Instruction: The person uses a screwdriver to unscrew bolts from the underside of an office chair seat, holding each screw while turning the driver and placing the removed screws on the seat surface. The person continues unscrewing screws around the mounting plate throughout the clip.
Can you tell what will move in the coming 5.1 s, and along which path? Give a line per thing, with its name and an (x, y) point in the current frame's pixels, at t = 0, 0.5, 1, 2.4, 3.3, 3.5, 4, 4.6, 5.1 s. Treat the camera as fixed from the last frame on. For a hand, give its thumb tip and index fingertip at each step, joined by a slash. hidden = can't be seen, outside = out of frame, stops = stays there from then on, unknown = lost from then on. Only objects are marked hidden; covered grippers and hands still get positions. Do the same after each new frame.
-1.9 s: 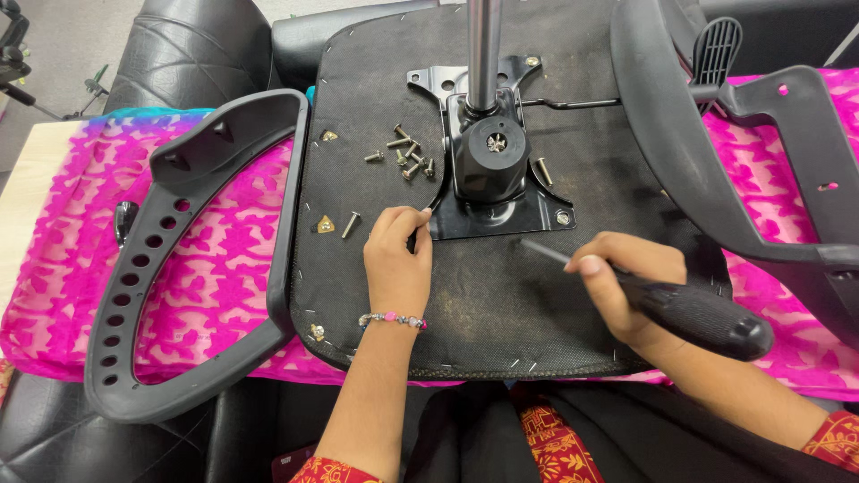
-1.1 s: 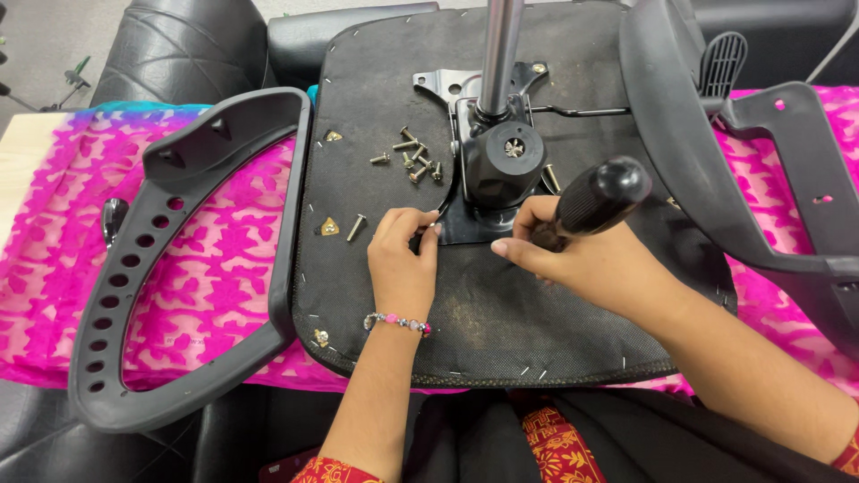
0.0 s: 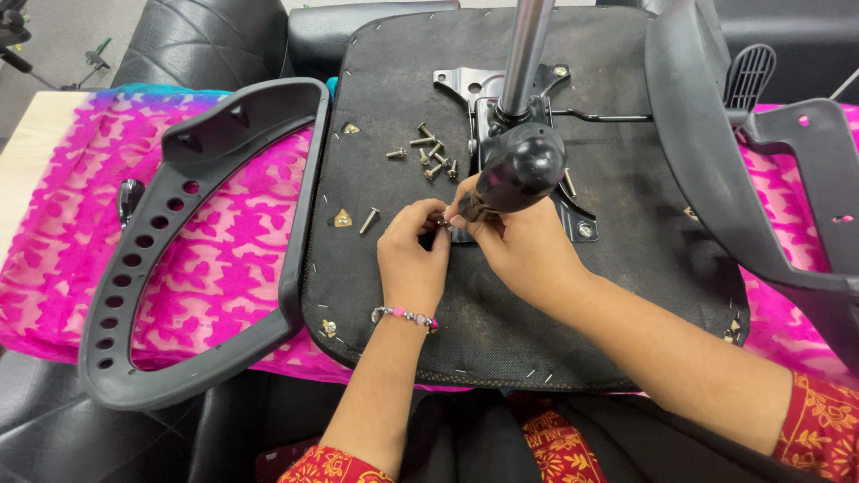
black-handled screwdriver: (505, 180) (490, 142) (451, 124) (433, 125) (429, 126) (427, 122) (436, 124) (436, 127) (452, 150)
right hand: (456, 218)/(456, 207) (449, 201)/(452, 190) (437, 190)/(444, 163) (431, 193)/(440, 177) (435, 190)/(441, 165) (432, 192)/(453, 176) (430, 193)/(443, 171) (434, 194)/(442, 171) (440, 239)/(435, 180)

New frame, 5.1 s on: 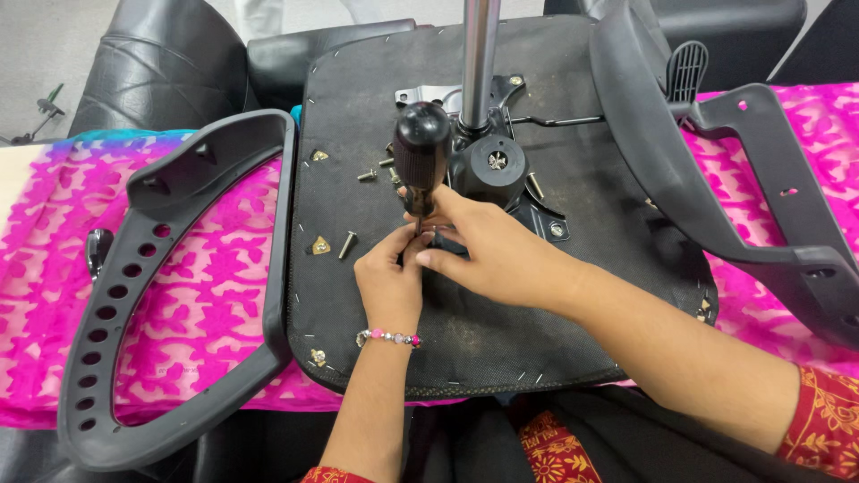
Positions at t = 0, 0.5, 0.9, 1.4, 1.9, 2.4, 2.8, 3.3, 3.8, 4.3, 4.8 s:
black-handled screwdriver: (420, 169) (419, 165) (386, 170) (434, 170) (388, 168) (389, 179) (374, 170) (397, 191) (377, 172) stops
right hand: (418, 259)/(407, 201) outside/(785, 119) outside outside outside (468, 250)/(430, 166) (422, 244)/(403, 175) (426, 216)/(422, 205) (422, 213)/(420, 199) (412, 212)/(422, 203) (410, 216)/(417, 194)

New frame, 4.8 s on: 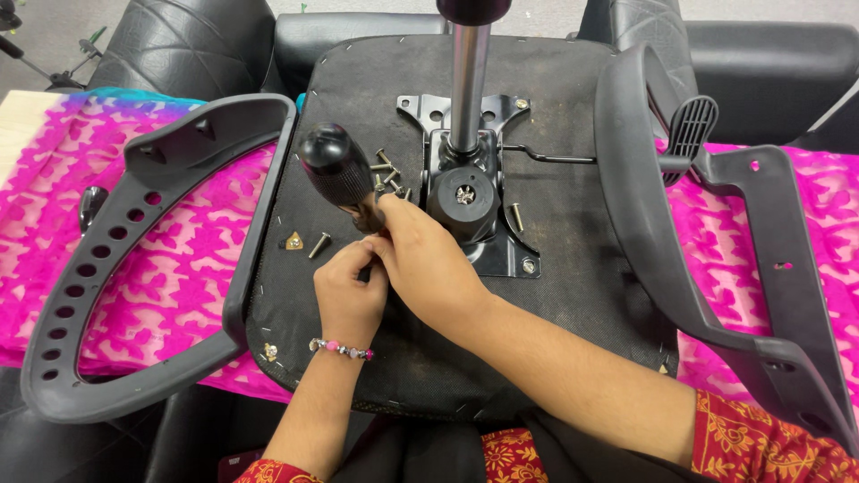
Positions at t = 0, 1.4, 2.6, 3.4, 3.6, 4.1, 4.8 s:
black-handled screwdriver: (346, 181) (365, 173) (316, 180) (301, 181) stops
right hand: (369, 237)/(379, 216) (344, 227)/(377, 208) (417, 155)/(398, 119) (477, 156)/(483, 107) (488, 144)/(496, 105) (476, 138)/(475, 126) (447, 228)/(470, 163)

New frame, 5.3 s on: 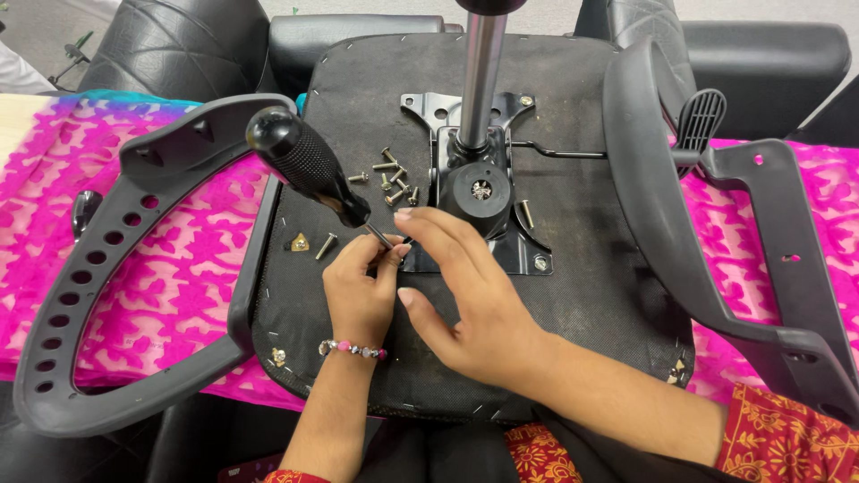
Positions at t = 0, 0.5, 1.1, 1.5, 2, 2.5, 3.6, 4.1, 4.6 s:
black-handled screwdriver: (319, 177) (339, 197) (408, 170) (398, 163) (400, 172) (380, 151) (402, 139) (374, 156) (381, 145)
right hand: (411, 293)/(410, 219) (398, 265)/(388, 211) (384, 236)/(396, 226) (382, 234)/(402, 225) (377, 235)/(379, 209) (369, 216)/(397, 191) (387, 205)/(379, 167) (369, 214)/(394, 189) (378, 196)/(380, 191)

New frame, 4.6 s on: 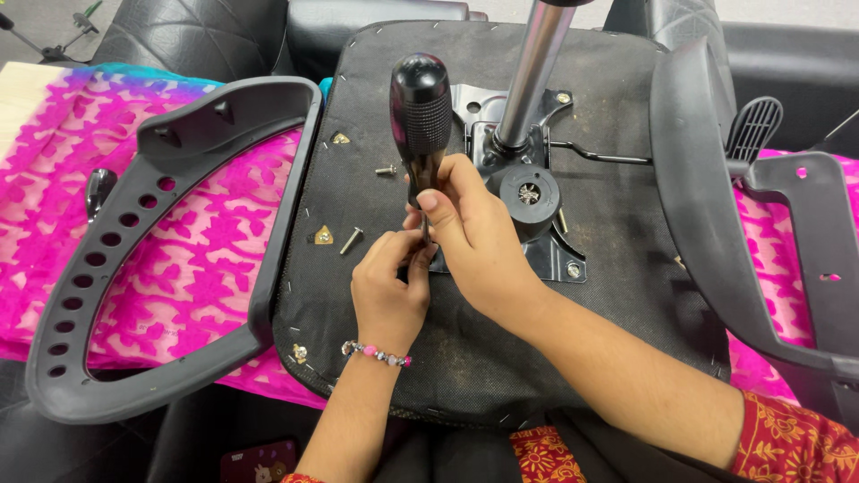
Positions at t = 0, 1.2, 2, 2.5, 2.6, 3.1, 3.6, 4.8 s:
black-handled screwdriver: (423, 138) (419, 166) (407, 193) (396, 168) (412, 164) (410, 164) (418, 180) (428, 180)
right hand: (422, 193)/(421, 187) (407, 215)/(400, 181) (402, 233)/(405, 196) (406, 228)/(414, 193) (407, 225)/(428, 199) (419, 215)/(422, 209) (414, 225)/(403, 189) (410, 228)/(419, 208)

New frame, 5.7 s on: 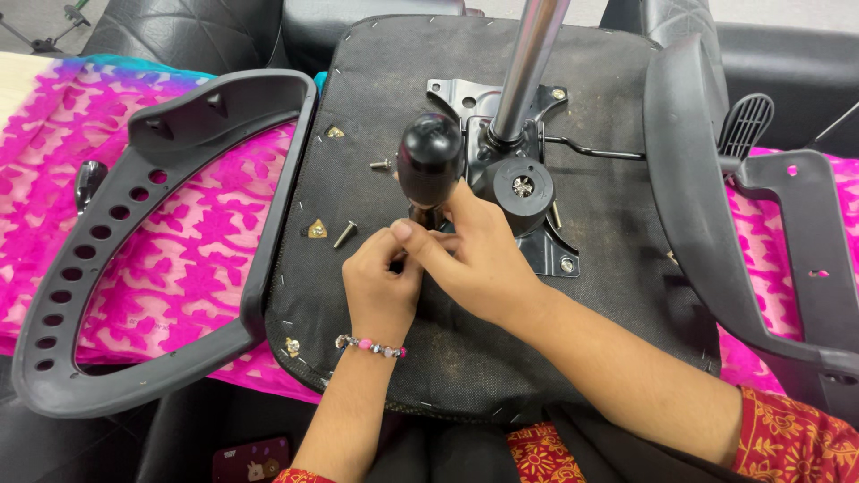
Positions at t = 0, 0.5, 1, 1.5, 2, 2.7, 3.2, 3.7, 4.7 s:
black-handled screwdriver: (428, 174) (389, 205) (399, 152) (406, 178) (397, 172) (407, 164) (414, 174) (382, 184) (412, 172)
left hand: (420, 238)/(417, 237) (421, 243)/(412, 237) (413, 240)/(417, 237) (422, 240)/(408, 208) (415, 243)/(415, 233) (430, 243)/(419, 223) (419, 240)/(416, 225) (413, 243)/(419, 233) (417, 239)/(413, 233)
right hand: (399, 228)/(403, 185) (397, 240)/(408, 215) (417, 215)/(407, 175) (417, 230)/(408, 209) (414, 236)/(416, 214) (418, 230)/(421, 218) (415, 240)/(428, 228) (413, 239)/(422, 226) (411, 239)/(418, 232)

